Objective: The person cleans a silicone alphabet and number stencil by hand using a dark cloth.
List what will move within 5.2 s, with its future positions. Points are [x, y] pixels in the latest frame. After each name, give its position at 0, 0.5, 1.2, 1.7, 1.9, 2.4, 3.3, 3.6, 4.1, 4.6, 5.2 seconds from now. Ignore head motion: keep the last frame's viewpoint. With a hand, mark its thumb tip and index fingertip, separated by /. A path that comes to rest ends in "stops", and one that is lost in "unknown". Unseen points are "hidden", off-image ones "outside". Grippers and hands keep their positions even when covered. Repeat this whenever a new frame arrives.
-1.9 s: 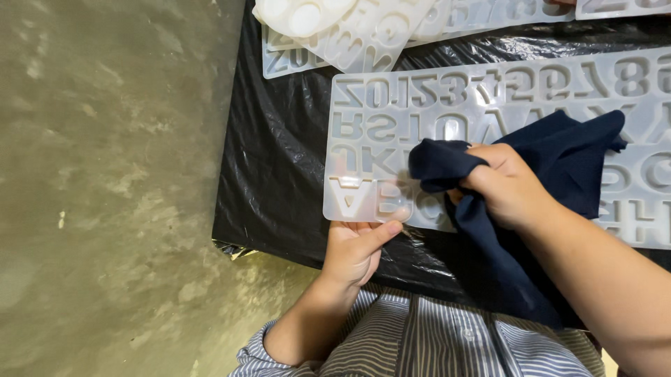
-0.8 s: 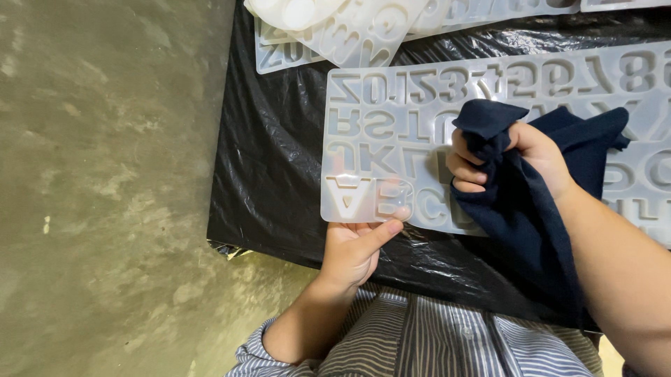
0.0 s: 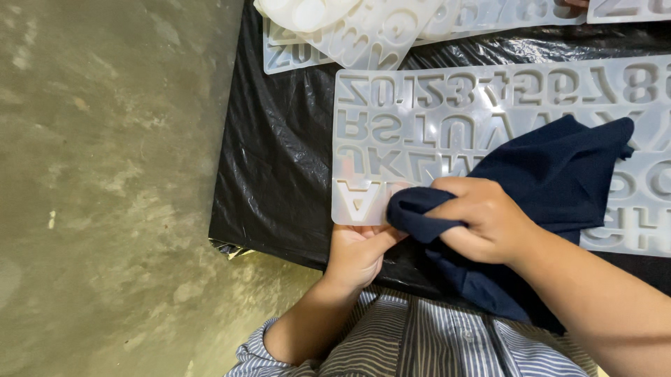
dark navy cloth: [519, 209] [524, 205] [525, 210] [524, 205] [524, 204] [546, 196] [543, 198] [543, 200] [536, 211] [533, 211] [529, 209]
left hand: [413, 224]/[389, 189] [404, 227]/[379, 181] [408, 225]/[383, 180] [407, 222]/[378, 176] [409, 222]/[376, 174] [401, 217]/[406, 215] [409, 208]/[413, 192] [412, 204]/[413, 186] [411, 204]/[415, 189] stops
right hand: [434, 221]/[424, 232] [463, 183]/[462, 200] [428, 208]/[415, 211] [462, 180]/[454, 189] [460, 178]/[454, 190] [506, 139]/[492, 136] [490, 139]/[490, 135] [493, 141]/[491, 137] [470, 189]/[471, 207] [469, 186]/[456, 203] [465, 180]/[454, 198]

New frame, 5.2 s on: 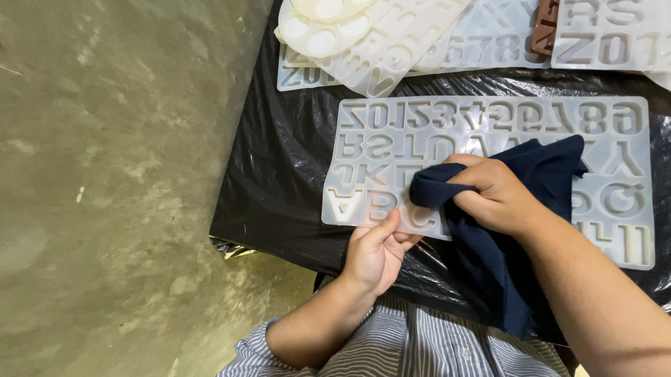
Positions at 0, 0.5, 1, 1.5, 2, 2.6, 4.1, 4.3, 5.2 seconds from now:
left hand: [397, 212]/[408, 202] [394, 213]/[406, 204] [395, 220]/[401, 203] [397, 223]/[403, 214] [404, 216]/[408, 199] [396, 220]/[390, 207] [394, 213]/[398, 203] [398, 215]/[403, 204] [395, 214]/[402, 212]
right hand: [448, 190]/[438, 206] [439, 201]/[427, 215] [429, 206]/[416, 215] [432, 213]/[416, 224] [444, 187]/[433, 199] [458, 181]/[462, 190] [454, 195]/[455, 214] [455, 194]/[457, 213] [458, 180]/[444, 190]

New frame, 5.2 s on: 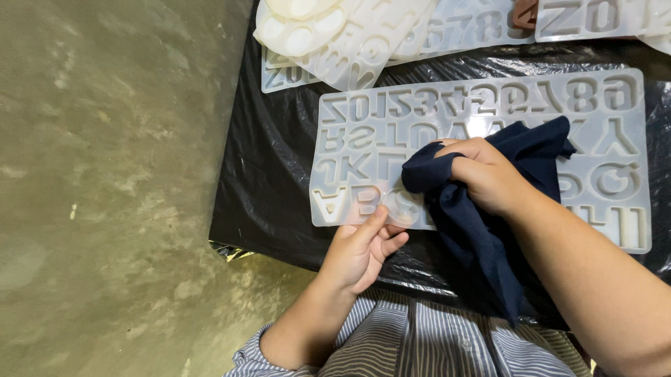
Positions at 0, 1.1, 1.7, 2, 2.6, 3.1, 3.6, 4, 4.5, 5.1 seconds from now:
left hand: [382, 209]/[390, 207] [409, 214]/[404, 196] [406, 220]/[396, 198] [402, 223]/[395, 201] [400, 228]/[395, 210] [399, 229]/[391, 206] [398, 220]/[391, 194] [397, 216]/[396, 191] [396, 219]/[394, 198] [385, 211]/[392, 196]
right hand: [442, 171]/[428, 182] [438, 179]/[428, 193] [439, 177]/[428, 190] [438, 204]/[434, 221] [437, 182]/[444, 200] [437, 182]/[442, 201] [437, 180]/[436, 196] [439, 197]/[443, 214] [431, 191]/[450, 209] [441, 184]/[444, 201]

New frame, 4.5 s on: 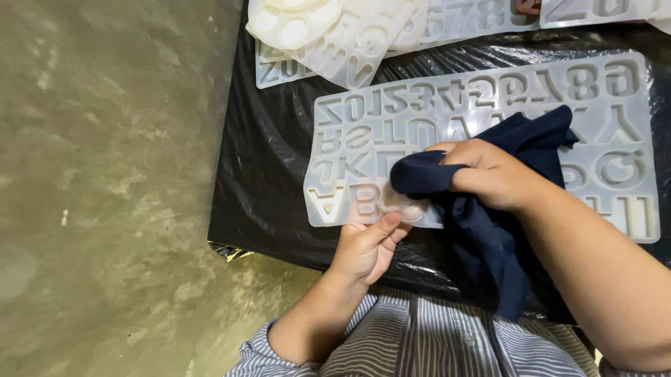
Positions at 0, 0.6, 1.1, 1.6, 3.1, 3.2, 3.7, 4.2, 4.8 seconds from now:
translucent silicone alphabet and number mold: [483, 150] [483, 148] [482, 147] [476, 148] [471, 153] stops
dark navy cloth: [490, 195] [491, 193] [487, 197] [487, 190] [528, 182] [521, 182] [512, 187] [511, 187] [509, 191]
left hand: [397, 215]/[394, 193] [386, 207]/[393, 191] [377, 200]/[392, 190] [368, 195]/[379, 177] [407, 219]/[408, 196] [405, 218]/[405, 207] [388, 204]/[388, 183] [387, 201]/[373, 171] [386, 203]/[379, 176]
right hand: [433, 186]/[453, 204] [443, 179]/[446, 195] [429, 202]/[420, 217] [440, 184]/[439, 200] [537, 115]/[545, 131] [530, 129]/[530, 141] [471, 167]/[462, 176] [474, 172]/[459, 178] [461, 173]/[454, 191]

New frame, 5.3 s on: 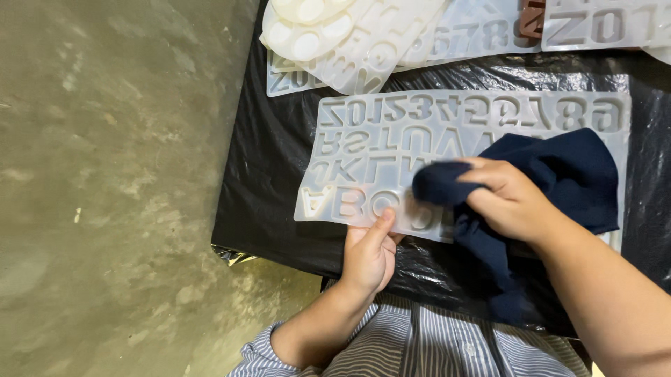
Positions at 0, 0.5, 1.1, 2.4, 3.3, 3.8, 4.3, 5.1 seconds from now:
left hand: [390, 212]/[379, 182] [389, 210]/[369, 182] [393, 223]/[394, 206] [388, 223]/[388, 208] [390, 217]/[411, 218] [386, 220]/[398, 202] [382, 218]/[399, 205] [388, 220]/[409, 202]
right hand: [461, 187]/[448, 204] [425, 224]/[435, 231] [453, 202]/[453, 219] [459, 199]/[449, 207] [475, 176]/[480, 193] [470, 188]/[451, 197] [460, 202]/[447, 217] [512, 168]/[501, 169]

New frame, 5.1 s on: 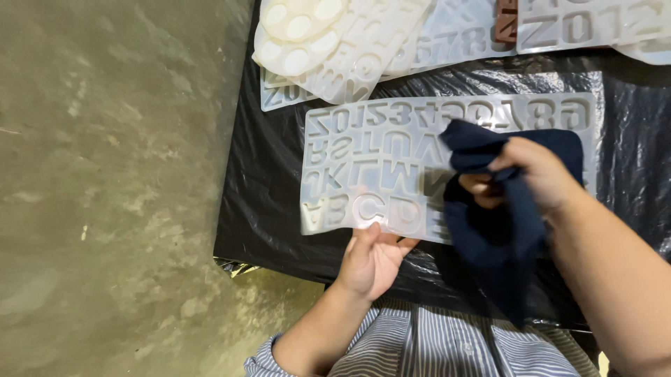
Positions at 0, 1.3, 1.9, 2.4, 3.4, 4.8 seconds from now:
translucent silicone alphabet and number mold: [449, 168] [427, 169] stops
dark navy cloth: [505, 204] [489, 206] [488, 206] [484, 207] [485, 205] [474, 209]
left hand: [382, 222]/[402, 204] [408, 218]/[369, 212] [398, 218]/[401, 210] [398, 216]/[396, 206] [395, 220]/[355, 188] [391, 218]/[355, 188]
right hand: [497, 165]/[486, 167] [460, 197]/[439, 206] [467, 195]/[443, 202] [454, 196]/[433, 205] [454, 195]/[434, 204] [438, 214]/[417, 228]

